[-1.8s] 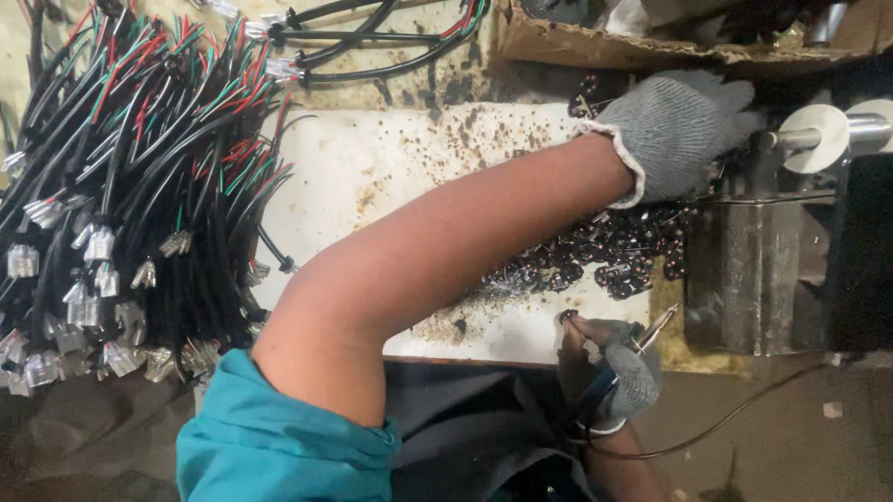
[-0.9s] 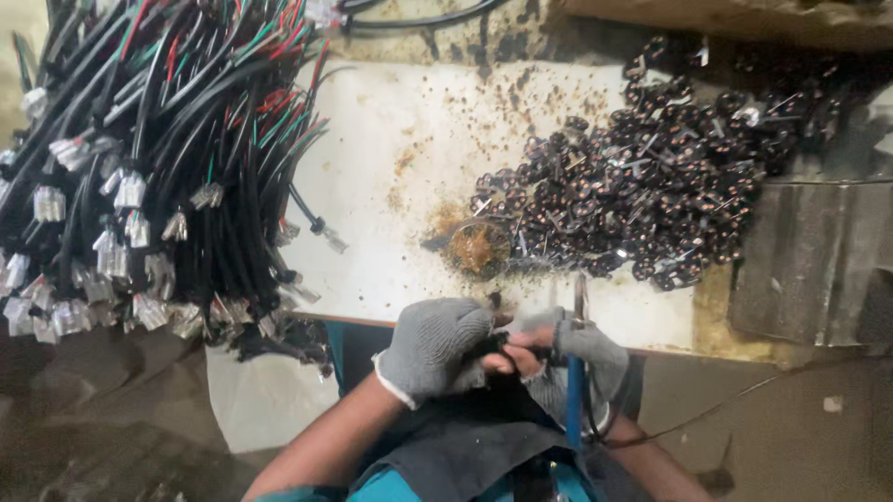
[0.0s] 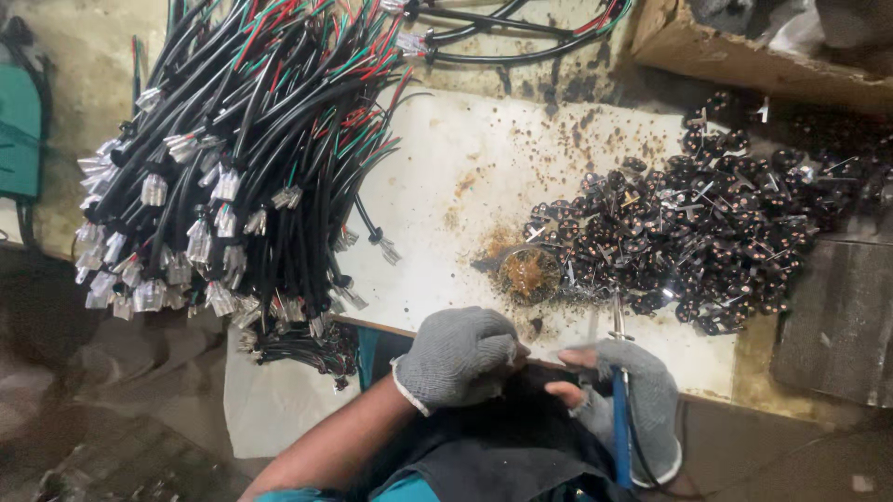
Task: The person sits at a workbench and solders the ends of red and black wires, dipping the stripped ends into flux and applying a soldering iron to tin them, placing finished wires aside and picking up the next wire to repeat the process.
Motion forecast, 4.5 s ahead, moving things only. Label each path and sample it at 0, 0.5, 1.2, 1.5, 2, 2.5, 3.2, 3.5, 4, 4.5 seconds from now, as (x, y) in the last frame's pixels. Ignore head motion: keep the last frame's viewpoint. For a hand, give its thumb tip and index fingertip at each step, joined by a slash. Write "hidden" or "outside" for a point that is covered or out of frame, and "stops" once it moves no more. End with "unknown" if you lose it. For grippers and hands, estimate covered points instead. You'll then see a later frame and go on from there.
blue-handled soldering iron: (619, 388) (612, 370) (585, 360) (582, 362) (630, 379) (618, 392) (626, 401) (625, 408) (626, 400) (606, 396)
black cable with colored leads: hidden hidden (316, 226) (311, 234) (479, 359) (519, 377) (514, 397) (519, 401) (528, 387) (521, 402)
left hand: (503, 381)/(517, 356) (532, 357)/(527, 340) (335, 231)/(312, 212) (320, 240)/(310, 227) (480, 366)/(483, 349) (537, 384)/(530, 380) (526, 385)/(512, 403) (530, 390)/(515, 406) (531, 393)/(529, 386) (524, 418)/(521, 395)
right hand: (554, 384)/(565, 359) (558, 344)/(572, 333) (535, 343)/(557, 336) (534, 342)/(555, 336) (557, 365)/(575, 349) (549, 383)/(553, 374) (554, 389)/(555, 386) (555, 401)/(556, 390) (556, 393)/(564, 387) (549, 404)/(565, 380)

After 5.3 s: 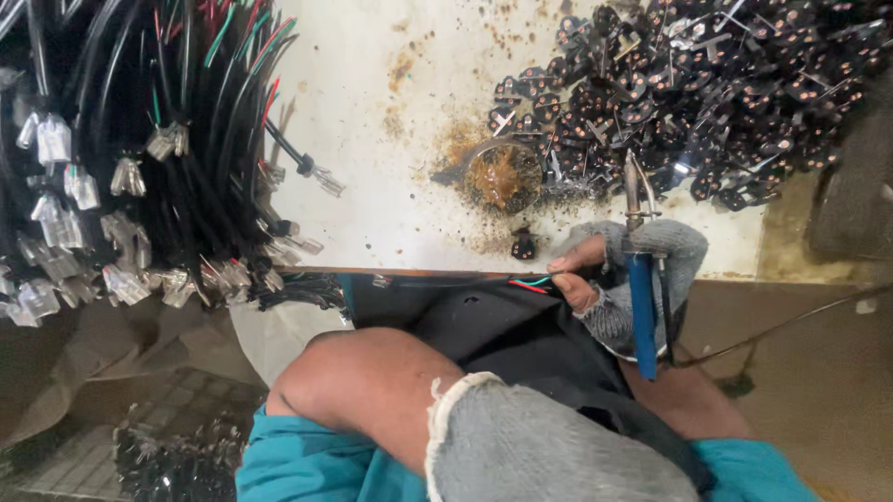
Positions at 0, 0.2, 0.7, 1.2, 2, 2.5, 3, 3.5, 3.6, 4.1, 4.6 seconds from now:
blue-handled soldering iron: (639, 268) (636, 271) (614, 280) (608, 284) (598, 292) (598, 263) (574, 270) (623, 283) (615, 305) (579, 336) (568, 339)
black cable with colored leads: (467, 278) (469, 280) (489, 285) (484, 291) (477, 299) (396, 200) (410, 191) (461, 272) (471, 269) (484, 267) (488, 269)
left hand: outside outside (506, 297)/(507, 285) (566, 236)/(552, 231) (497, 305)/(491, 292) (438, 202)/(421, 201) (448, 195)/(433, 181) (478, 279)/(474, 267) (487, 275)/(481, 266) (495, 278)/(481, 265) (496, 282)/(482, 271)
right hand: (559, 282)/(567, 271) (558, 291)/(563, 280) (537, 287)/(543, 279) (536, 270)/(558, 230) (522, 296)/(528, 284) (541, 254)/(553, 246) (525, 268)/(542, 271) (547, 306)/(559, 268) (562, 330)/(572, 285) (545, 335)/(547, 317) (550, 349)/(550, 343)

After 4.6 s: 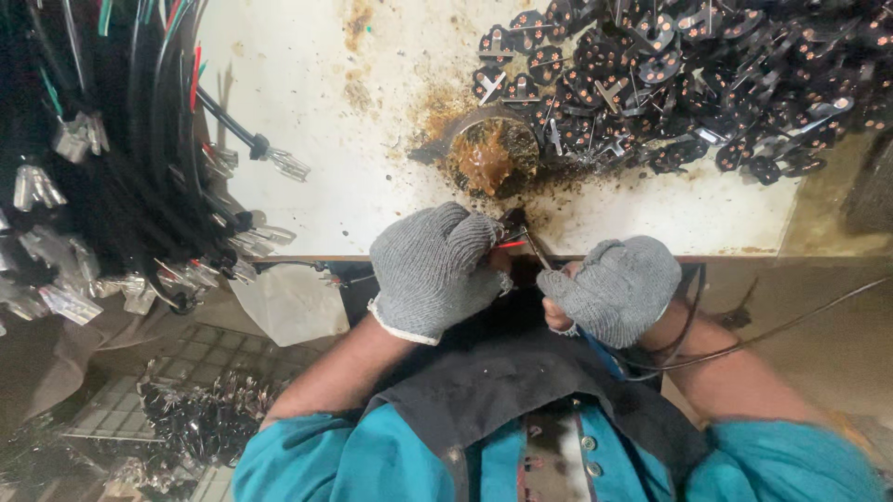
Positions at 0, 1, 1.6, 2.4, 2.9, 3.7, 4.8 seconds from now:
blue-handled soldering iron: (575, 304) (578, 305) (579, 300) (591, 306) (644, 290) (595, 241) (617, 274)
black cable with colored leads: (488, 247) (489, 245) (491, 245) (488, 240) (490, 240) (493, 242) (483, 268)
left hand: (498, 259)/(483, 250) (500, 254)/(485, 247) (501, 253)/(487, 246) (500, 256)/(485, 242) (501, 249)/(484, 242) (505, 252)/(489, 240) (517, 285)/(504, 276)
right hand: (555, 314)/(555, 308) (562, 301)/(570, 297) (551, 292)/(563, 311) (556, 282)/(570, 274) (574, 280)/(580, 264) (517, 241)/(524, 222) (534, 279)/(540, 270)

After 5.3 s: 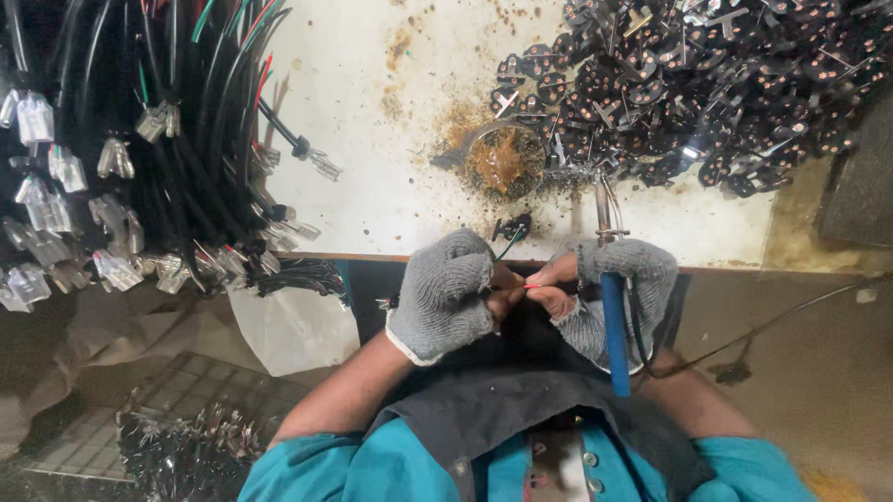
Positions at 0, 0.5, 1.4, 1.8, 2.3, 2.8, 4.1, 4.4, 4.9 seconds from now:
blue-handled soldering iron: (611, 286) (651, 257) (632, 259) (619, 284) (571, 271) (582, 260) (576, 320) stops
small black contact disc: (516, 227) (416, 125) (432, 111) (530, 259) (520, 251) (522, 233) stops
black cable with colored leads: (491, 282) (406, 188) (419, 171) (481, 293) (498, 275) (507, 249) stops
left hand: (510, 293)/(506, 285) (442, 196)/(425, 199) (450, 179)/(437, 175) (502, 324)/(489, 312) (510, 291)/(512, 271) (510, 257)/(508, 234) (509, 262)/(503, 249) (511, 254)/(509, 242) (509, 254)/(506, 245)
right hand: (534, 286)/(538, 281) (588, 243)/(608, 241) (562, 235)/(572, 230) (537, 281)/(552, 237) (541, 269)/(536, 252) (535, 253)/(554, 257) (563, 331)/(566, 318) (555, 318)/(557, 306) (556, 314)/(565, 319)

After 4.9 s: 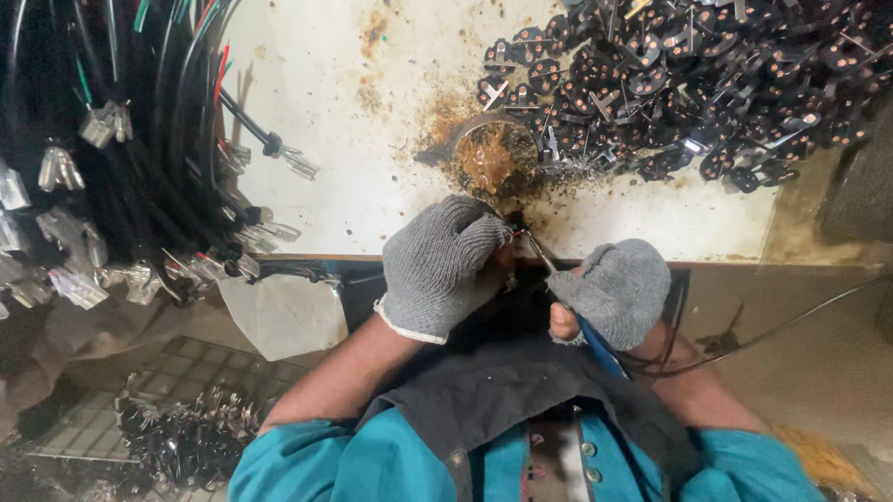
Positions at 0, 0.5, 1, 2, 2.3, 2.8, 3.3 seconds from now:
blue-handled soldering iron: (573, 307) (574, 311) (569, 306) (687, 241) (686, 205) (650, 250) (586, 247)
small black contact disc: hidden hidden hidden hidden (631, 159) (590, 210) (562, 196)
right hand: (548, 302)/(558, 307) (548, 302)/(561, 319) (553, 304)/(549, 292) (635, 212)/(661, 202) (632, 175)/(649, 167) (601, 216)/(607, 218) (548, 233)/(553, 218)

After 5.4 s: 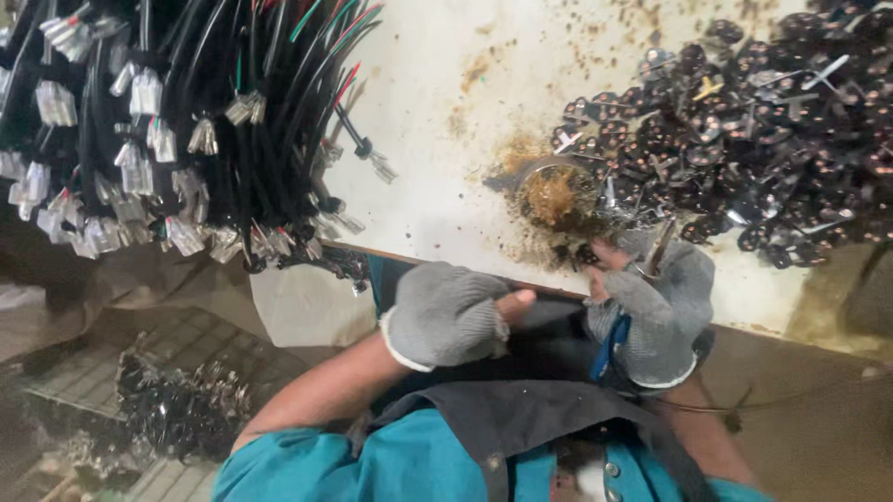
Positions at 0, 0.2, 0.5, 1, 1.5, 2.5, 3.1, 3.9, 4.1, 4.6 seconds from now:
blue-handled soldering iron: (631, 300) (628, 304) (632, 302) (672, 330) (660, 344) (651, 338) (651, 334) (633, 307) (627, 309) (621, 317)
small black contact disc: (586, 255) (577, 264) (578, 261) (580, 266) (580, 266) (580, 266) (580, 266) (580, 269) (575, 270) (559, 268)
black cable with colored leads: hidden hidden (230, 205) (471, 292) (528, 320) (517, 315) (518, 313) (465, 203) (467, 202) (504, 286)
left hand: (511, 307)/(513, 299) (340, 219)/(333, 216) (264, 218)/(220, 195) (440, 309)/(437, 300) (556, 331)/(540, 322) (546, 327)/(547, 316) (543, 325)/(545, 315) (499, 208)/(490, 202) (504, 210)/(493, 201) (522, 295)/(519, 284)
right hand: (595, 279)/(622, 256) (591, 273)/(603, 273) (583, 266)/(592, 258) (594, 310)/(603, 288) (574, 338)/(572, 325) (575, 320)/(578, 310) (572, 327)/(580, 317) (590, 287)/(601, 283) (582, 289)/(594, 296) (568, 320)/(596, 300)

